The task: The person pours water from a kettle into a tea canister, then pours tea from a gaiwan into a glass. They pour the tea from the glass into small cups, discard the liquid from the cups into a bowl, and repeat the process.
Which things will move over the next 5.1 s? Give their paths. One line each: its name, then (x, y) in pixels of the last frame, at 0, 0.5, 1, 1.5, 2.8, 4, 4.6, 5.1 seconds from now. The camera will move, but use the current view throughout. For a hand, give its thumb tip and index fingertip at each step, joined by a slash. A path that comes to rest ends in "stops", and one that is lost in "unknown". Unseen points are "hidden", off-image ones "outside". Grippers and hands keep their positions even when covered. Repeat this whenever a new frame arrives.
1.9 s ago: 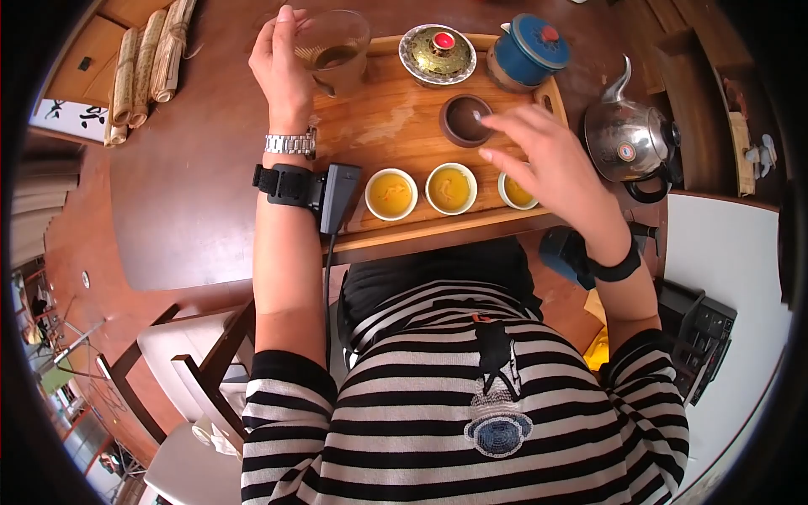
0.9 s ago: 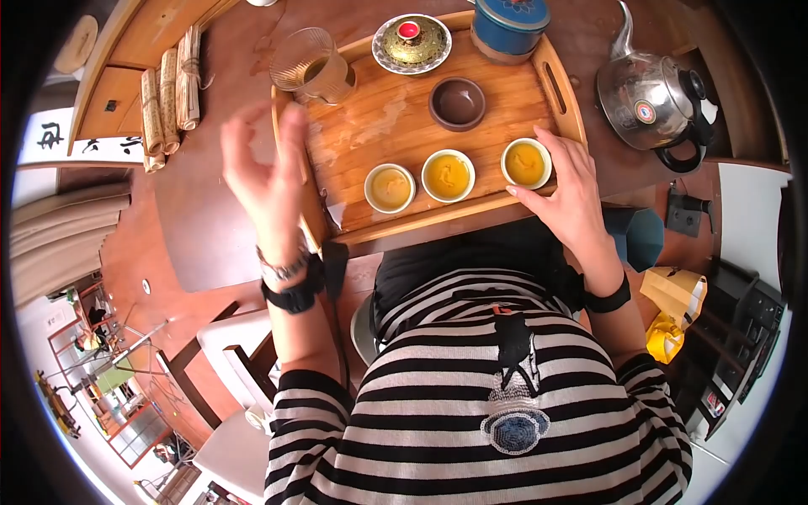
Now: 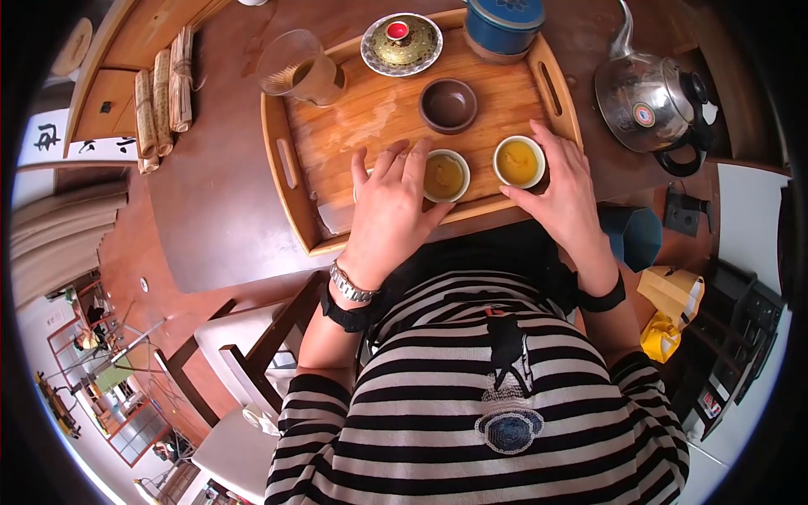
pale green teacup: (519, 163) (520, 162) (522, 161) (522, 155) (498, 98) (474, 90) (447, 103) (507, 139)
left hand: (440, 203)/(428, 142) (242, 82)/(246, 82) (257, 69)/(270, 54) (249, 74)/(271, 59) (242, 83)/(269, 68) stops
right hand: (512, 186)/(533, 123) (512, 184)/(536, 127) (513, 181)/(531, 131) (511, 179)/(532, 125) (487, 125)/(503, 73) (486, 113)/(468, 54) (485, 114)/(433, 80) (505, 162)/(512, 107)

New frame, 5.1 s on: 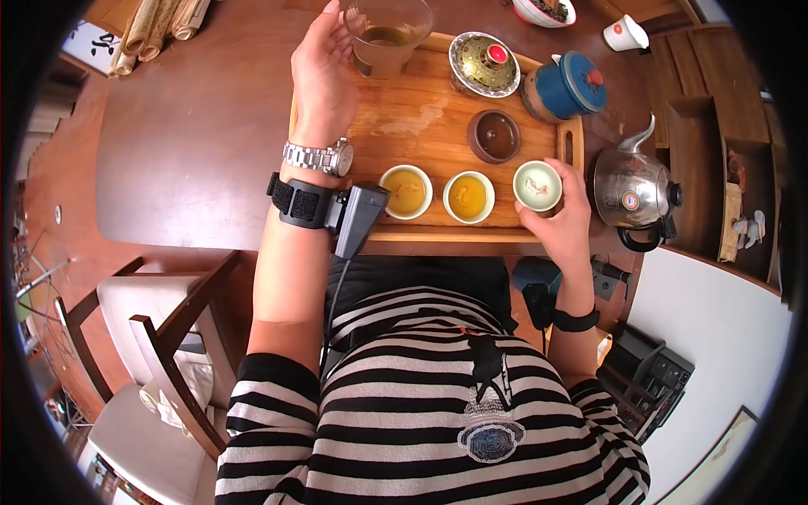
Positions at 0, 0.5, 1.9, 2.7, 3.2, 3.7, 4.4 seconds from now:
pale green teacup: (538, 186) (532, 203) stops
pale green teacup: (468, 197) (468, 197) (530, 161) (522, 140) (525, 138) (465, 194) (463, 195)
right hand: (524, 203)/(548, 161) (516, 222)/(542, 181) (511, 178)/(551, 140) (520, 163)/(529, 113) (522, 162)/(531, 115) (460, 217)/(479, 163) (510, 202)/(537, 175)

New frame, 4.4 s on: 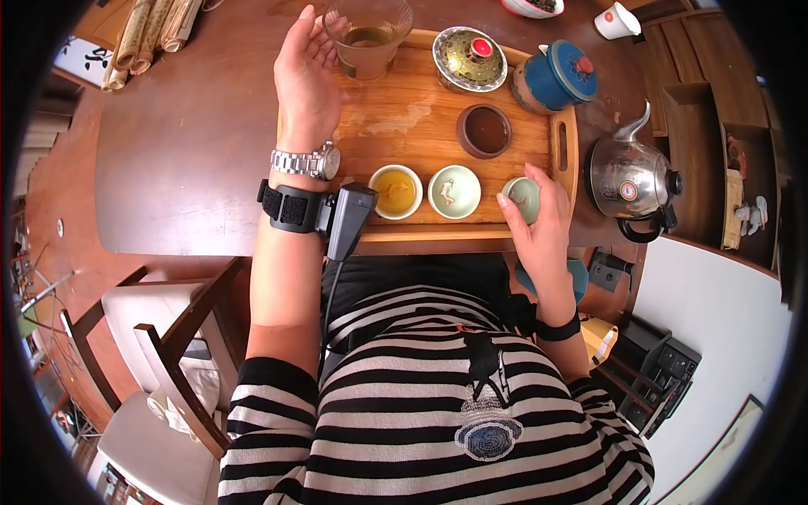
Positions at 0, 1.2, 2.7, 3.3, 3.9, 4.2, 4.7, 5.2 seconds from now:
small brown clay bowl: (484, 131) (484, 131) (485, 135) (606, 90) (594, 73) (597, 72) (494, 133) (472, 132)
blue lid with red knob: (574, 71) (596, 109) hidden (527, 148) stops
right hand: (503, 198)/(530, 169) (603, 108)/(608, 98) (473, 159)/(495, 104) (589, 103)/(614, 69) (605, 88)/(596, 39) (612, 90)/(599, 42) (481, 156)/(504, 99) (455, 163)/(481, 107)

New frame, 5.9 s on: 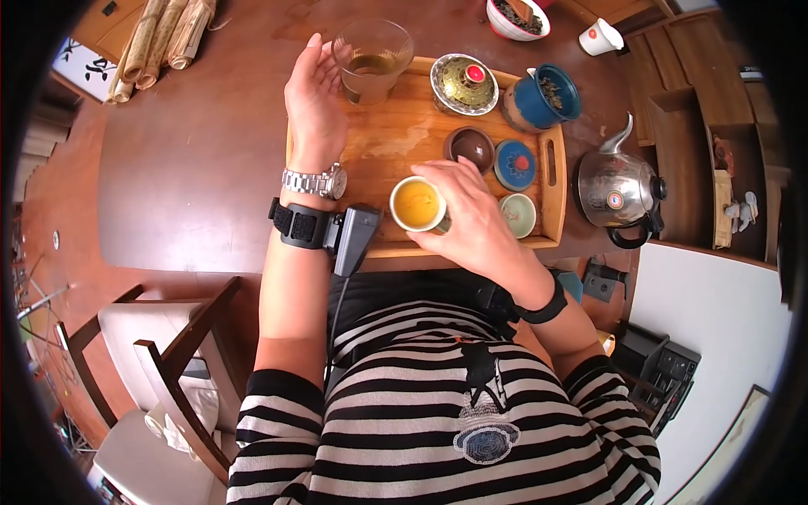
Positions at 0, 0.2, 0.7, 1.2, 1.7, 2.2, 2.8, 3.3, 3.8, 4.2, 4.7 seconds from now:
pale green teacup: (418, 205) (480, 159) (596, 95) (577, 95) (595, 100) (423, 196) (397, 203) stops
blue lid with red knob: (515, 164) (515, 164) (515, 164) (515, 164) (515, 164) (515, 164) (515, 164) (512, 165) (533, 169) (571, 94) (556, 90)
right hand: (419, 229)/(420, 168) (470, 190)/(493, 127) (584, 107)/(610, 70) (594, 112)/(578, 67) (582, 114)/(604, 76) (423, 223)/(422, 161) (402, 228)/(406, 169) (512, 163)/(522, 153) (540, 159)/(541, 156) (576, 84)/(579, 83) (560, 78)/(566, 78)

